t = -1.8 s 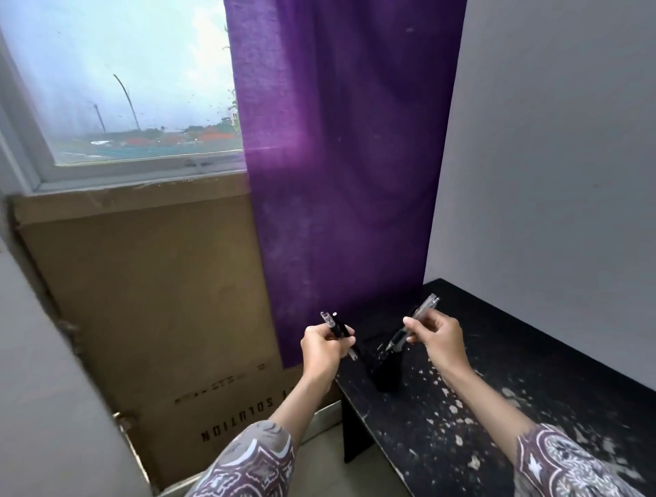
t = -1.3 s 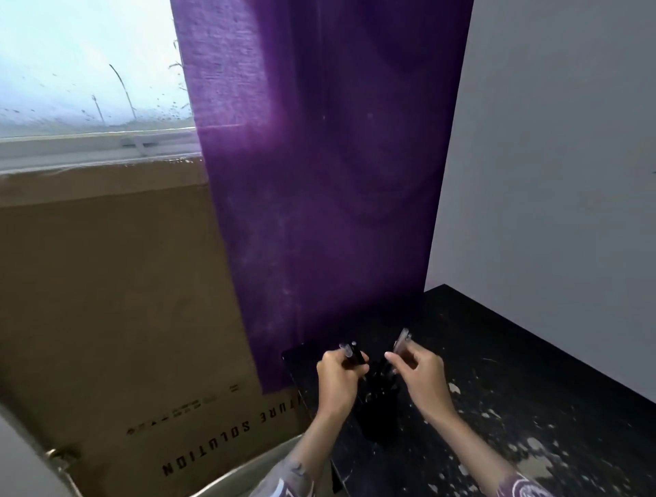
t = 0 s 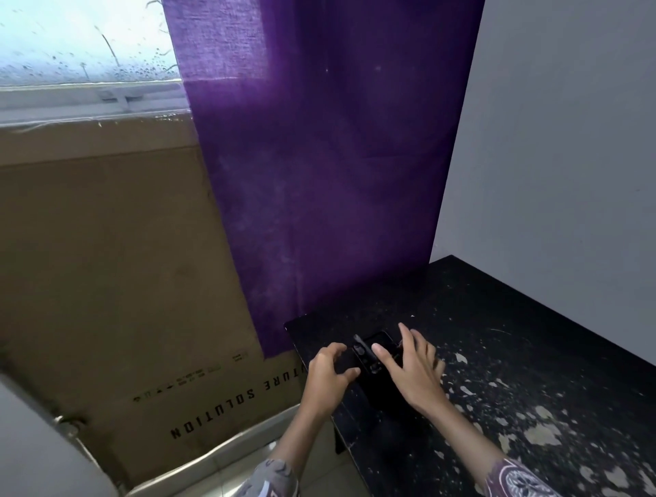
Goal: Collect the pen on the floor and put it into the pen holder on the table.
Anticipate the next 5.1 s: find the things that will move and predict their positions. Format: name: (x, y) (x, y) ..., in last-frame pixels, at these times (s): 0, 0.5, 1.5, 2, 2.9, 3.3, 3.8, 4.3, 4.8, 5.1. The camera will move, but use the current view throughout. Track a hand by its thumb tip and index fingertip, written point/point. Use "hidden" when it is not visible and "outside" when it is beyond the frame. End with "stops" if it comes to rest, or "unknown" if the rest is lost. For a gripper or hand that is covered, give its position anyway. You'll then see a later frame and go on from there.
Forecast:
left hand: (358, 364)/(344, 340) (296, 415)/(279, 386) outside outside outside outside outside outside outside outside
right hand: (379, 344)/(402, 320) (308, 406)/(330, 353) outside outside outside outside outside outside outside outside

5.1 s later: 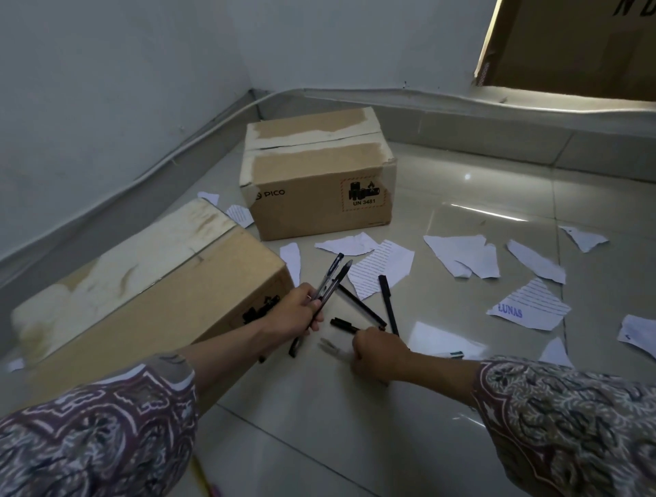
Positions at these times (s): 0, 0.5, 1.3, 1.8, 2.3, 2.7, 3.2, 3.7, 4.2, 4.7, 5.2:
clear pen with black cap: (327, 279) (326, 273) (350, 219) (451, 62) hidden hidden hidden hidden hidden hidden hidden
dark ballpoint pen: (323, 302) (321, 301) (355, 240) (482, 6) hidden hidden hidden hidden hidden hidden hidden
thick black pen: (348, 328) (352, 330) (406, 252) (564, 115) hidden hidden hidden hidden hidden hidden hidden
translucent grey pen: (346, 357) (351, 321) (409, 251) (555, 144) hidden hidden hidden hidden hidden hidden hidden
left hand: (316, 298)/(319, 303) (314, 295)/(319, 298) (353, 235)/(357, 243) (448, 102)/(452, 107) unknown
right hand: (354, 358)/(361, 354) (371, 330)/(371, 328) (403, 254)/(404, 257) (543, 144)/(550, 130) unknown

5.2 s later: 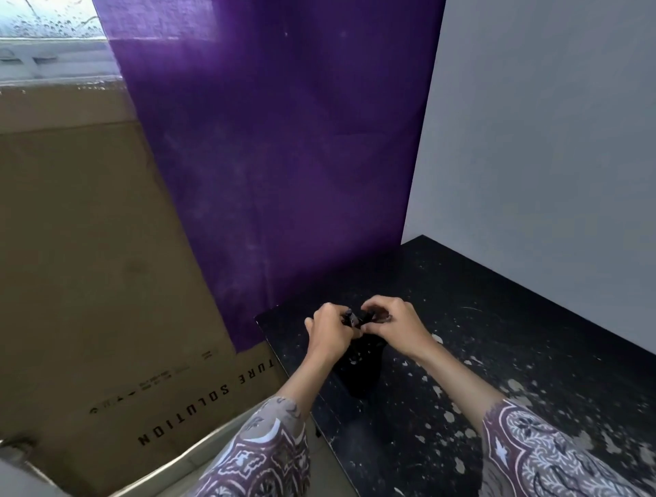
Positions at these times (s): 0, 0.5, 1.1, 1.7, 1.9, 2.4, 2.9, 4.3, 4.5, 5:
left hand: (362, 330)/(360, 328) (349, 326)/(346, 327) (351, 345)/(333, 323) (290, 390)/(272, 362) outside/(172, 460) outside outside outside outside outside
right hand: (360, 327)/(360, 311) (355, 318)/(349, 300) (349, 319)/(349, 307) (286, 383)/(289, 360) (204, 486)/(212, 452) outside outside outside outside outside

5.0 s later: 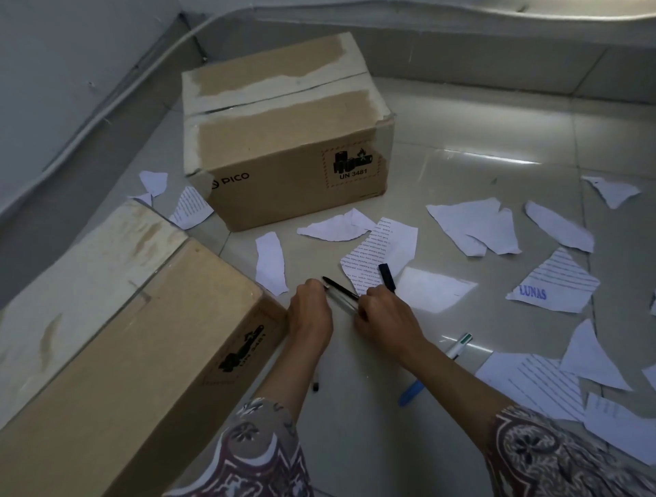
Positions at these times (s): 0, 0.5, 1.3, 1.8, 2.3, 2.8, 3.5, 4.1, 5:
pair of clear and black pens: (318, 334) (333, 327) hidden hidden hidden hidden hidden hidden hidden
pair of thin black and silver pens: (348, 296) (355, 303) outside hidden hidden hidden hidden hidden hidden
left hand: (314, 295)/(318, 296) (329, 282)/(330, 288) unknown
right hand: (365, 327)/(369, 326) (368, 307)/(365, 303) unknown

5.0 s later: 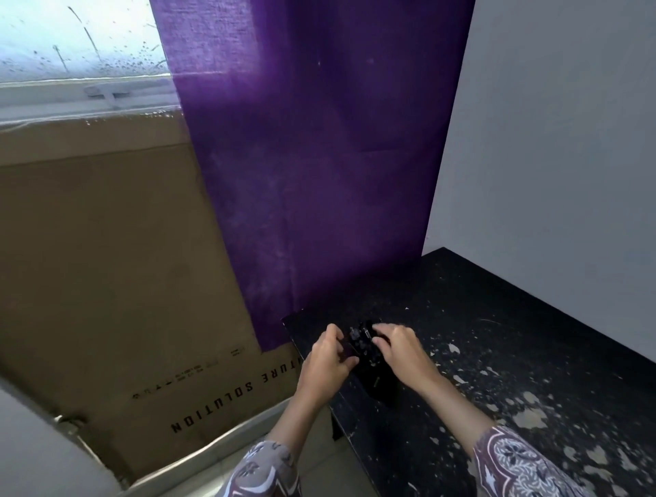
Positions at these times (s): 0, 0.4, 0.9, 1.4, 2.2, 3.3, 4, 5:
left hand: (357, 355)/(345, 341) (289, 403)/(270, 379) outside outside outside outside outside outside
right hand: (375, 334)/(372, 328) (323, 376)/(323, 352) outside outside outside outside outside outside

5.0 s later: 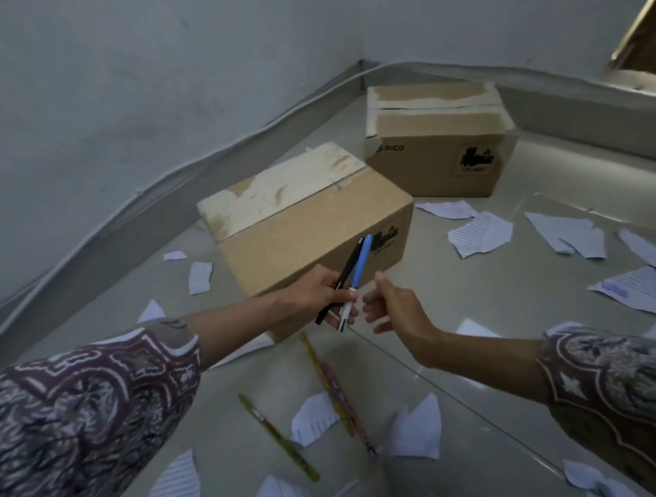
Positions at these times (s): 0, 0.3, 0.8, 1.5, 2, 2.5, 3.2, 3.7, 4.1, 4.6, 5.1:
black capped pen: (341, 280) (295, 304) (277, 314) (286, 323) (279, 325) (291, 320) (295, 287) (201, 275) (166, 270) (222, 170) outside
blue and white pen: (355, 283) (318, 304) (302, 310) (308, 320) (303, 322) (311, 318) (313, 286) (243, 262) (210, 254) (249, 170) outside
yellow and pink pencils: (337, 395) (337, 395) (335, 385) (351, 401) (350, 397) (337, 342) (315, 321) (258, 282) (222, 275) (264, 197) (456, 5)
green patterned pencil: (279, 437) (279, 437) (279, 437) (279, 437) (279, 437) (279, 437) (279, 437) (278, 438) (277, 425) (312, 268) (485, 3)
left hand: (357, 294)/(354, 304) (321, 314)/(320, 322) (305, 318)/(306, 327) (311, 326)/(309, 336) (305, 329)/(305, 336) (315, 323)/(312, 332) (329, 302)/(320, 320) (271, 266)/(271, 290) (236, 258)/(237, 280) (275, 187)/(276, 207) (481, 11)/(458, 26)
right hand: (373, 274)/(363, 303) (318, 353)/(323, 353) (303, 337)/(315, 345) (323, 367)/(331, 351) (315, 369)/(326, 360) (336, 304)/(334, 311) (337, 313)/(322, 311) (241, 418)/(270, 394) (245, 403)/(255, 387) (300, 230)/(305, 237) outside

